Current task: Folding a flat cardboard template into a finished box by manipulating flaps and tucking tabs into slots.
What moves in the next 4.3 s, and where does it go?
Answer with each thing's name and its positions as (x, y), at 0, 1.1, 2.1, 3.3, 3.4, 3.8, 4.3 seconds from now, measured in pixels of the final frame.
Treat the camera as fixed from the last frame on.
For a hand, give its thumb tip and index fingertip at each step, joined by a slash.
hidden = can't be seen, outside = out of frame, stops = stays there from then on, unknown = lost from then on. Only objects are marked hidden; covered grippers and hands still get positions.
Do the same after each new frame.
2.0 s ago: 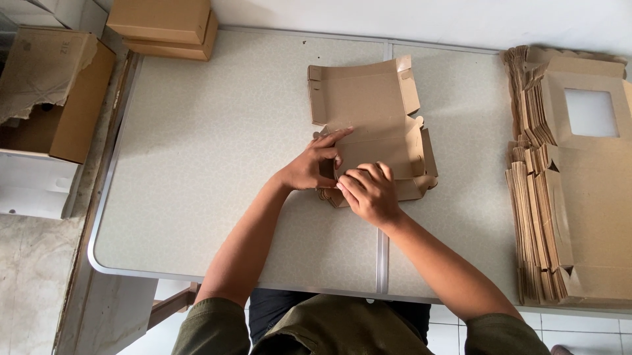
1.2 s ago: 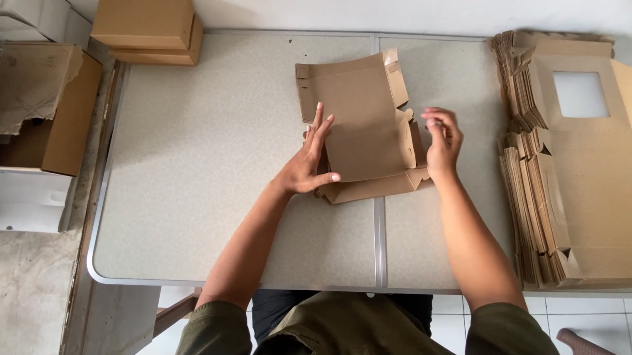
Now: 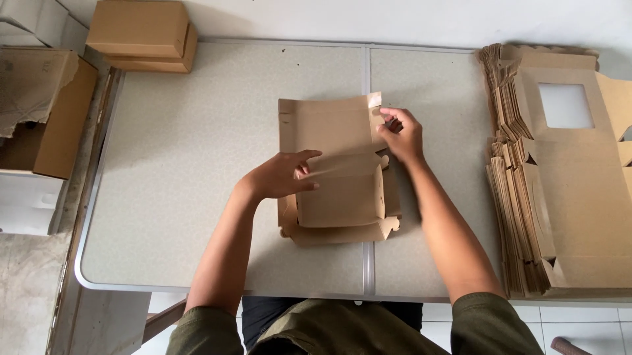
left hand: (316, 188)/(319, 154) (294, 136)/(289, 110) (297, 136)/(296, 114) (294, 139)/(299, 120) (293, 139)/(299, 120) stops
right hand: (377, 126)/(382, 111) (379, 130)/(369, 103) (373, 130)/(360, 115) (351, 130)/(338, 125) (343, 131)/(330, 126) (332, 129)/(312, 123) (369, 132)/(354, 120)

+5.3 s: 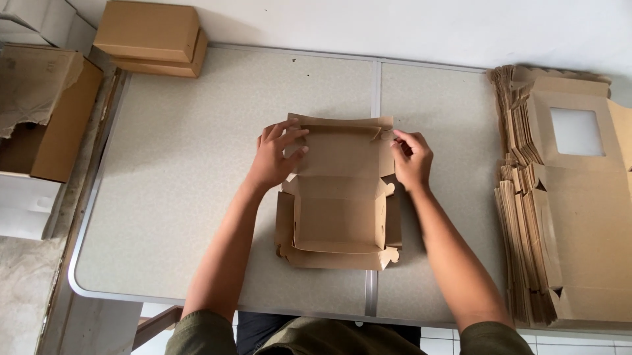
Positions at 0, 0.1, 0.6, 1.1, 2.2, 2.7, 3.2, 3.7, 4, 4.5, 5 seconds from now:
left hand: (304, 151)/(306, 133) (322, 157)/(322, 135) (377, 156)/(365, 150) (383, 140)/(373, 139) (378, 142)/(378, 140) (375, 142)/(376, 144) (374, 141)/(379, 144) (380, 141)/(379, 138) (381, 141)/(380, 139) (384, 141)/(380, 146) (373, 141)/(377, 143)

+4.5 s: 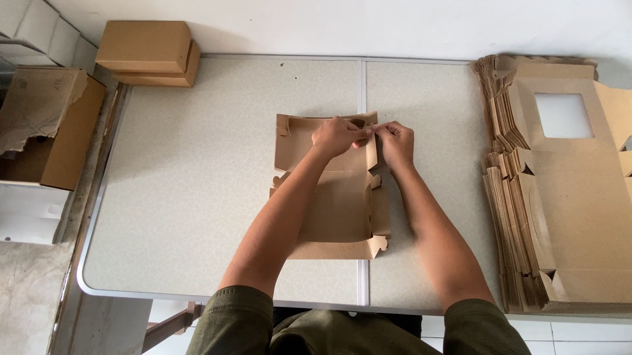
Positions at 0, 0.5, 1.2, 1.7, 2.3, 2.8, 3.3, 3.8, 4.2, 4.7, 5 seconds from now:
left hand: (365, 133)/(363, 138) (356, 134)/(361, 136) (360, 137)/(361, 138) (358, 140)/(365, 129) (274, 137)/(274, 128) (277, 136)/(277, 126) (276, 133)/(278, 125) (281, 135)/(280, 123) (278, 133)/(275, 116) stops
right hand: (374, 127)/(370, 129) (372, 129)/(370, 131) (369, 129)/(368, 131) (363, 132)/(367, 131) (379, 127)/(375, 122) (327, 127)/(324, 120) (293, 131)/(287, 129) (294, 135)/(291, 135) (293, 128)/(290, 128) (293, 135)/(290, 126) (292, 137)/(287, 128)

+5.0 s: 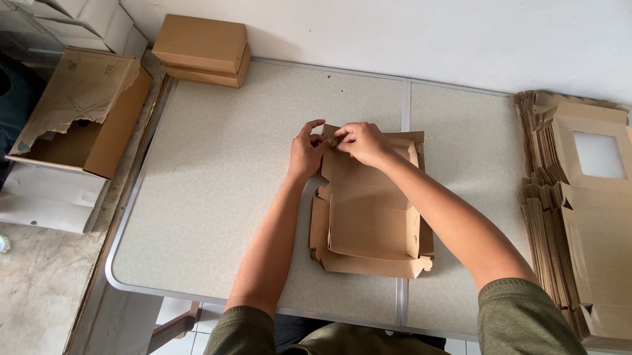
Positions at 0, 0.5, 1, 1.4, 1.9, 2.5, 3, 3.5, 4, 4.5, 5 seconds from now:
left hand: (328, 143)/(324, 123) (325, 141)/(322, 127) (325, 141)/(325, 126) (335, 143)/(333, 129) (342, 142)/(330, 149) (333, 145)/(329, 153) (334, 144)/(331, 152) (338, 141)/(329, 152) (336, 181)/(338, 158) (335, 171)/(331, 148) (399, 230)/(390, 204)
right hand: (341, 149)/(335, 138) (338, 144)/(335, 137) (339, 145)/(338, 137) (341, 146)/(336, 135) (418, 139)/(427, 153) (411, 149)/(412, 153) (411, 148)/(412, 152) (419, 153)/(425, 149) (426, 180)/(437, 159) (429, 204)/(430, 195) (423, 210)/(427, 194)

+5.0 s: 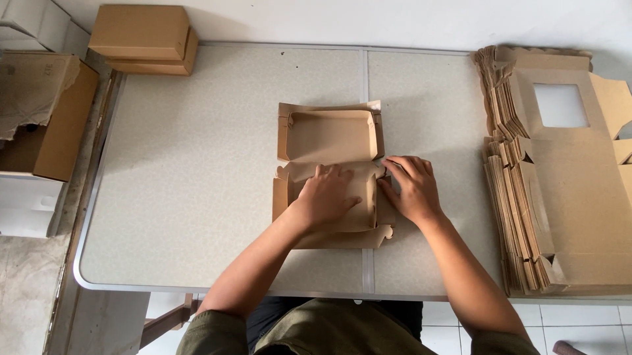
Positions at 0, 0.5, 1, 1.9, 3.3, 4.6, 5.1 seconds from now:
left hand: (357, 202)/(348, 178) (367, 184)/(355, 185) (365, 187)/(360, 188) (356, 187)/(350, 192) (360, 195)/(354, 191) (360, 185)/(355, 191) (360, 185)/(350, 192)
right hand: (381, 179)/(382, 163) (379, 179)/(379, 165) (369, 175)/(371, 161) (369, 179)/(367, 174) (363, 187)/(365, 183) (367, 184)/(368, 180) (365, 189)/(369, 190)

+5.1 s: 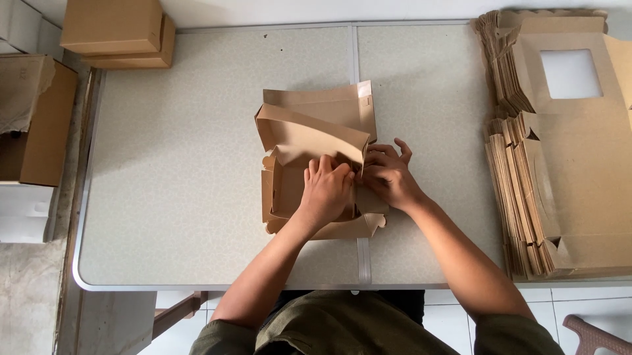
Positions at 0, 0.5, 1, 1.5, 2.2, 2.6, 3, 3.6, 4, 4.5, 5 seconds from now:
brown cardboard box template: (312, 161) (314, 160) (313, 162) (314, 162) (316, 160) (322, 166) (322, 163) (318, 156) (320, 169) (325, 168) (327, 169)
left hand: (353, 176)/(343, 183) (355, 174)/(347, 184) (359, 176)/(352, 185) (369, 188)/(354, 176) (349, 181)/(350, 162) (265, 146)/(263, 166) (277, 157)/(271, 163) (260, 166)/(265, 153) (266, 169)/(270, 164) (274, 168)/(274, 159) (279, 166)/(275, 160)
right hand: (358, 179)/(362, 180) (359, 173)/(361, 173) (362, 173)/(370, 172) (367, 177)/(375, 173) (352, 189)/(372, 169) (370, 176)/(374, 184) (366, 176)/(376, 181) (284, 216)/(300, 211) (276, 220)/(293, 221) (278, 221)/(293, 218) (281, 219)/(296, 215)

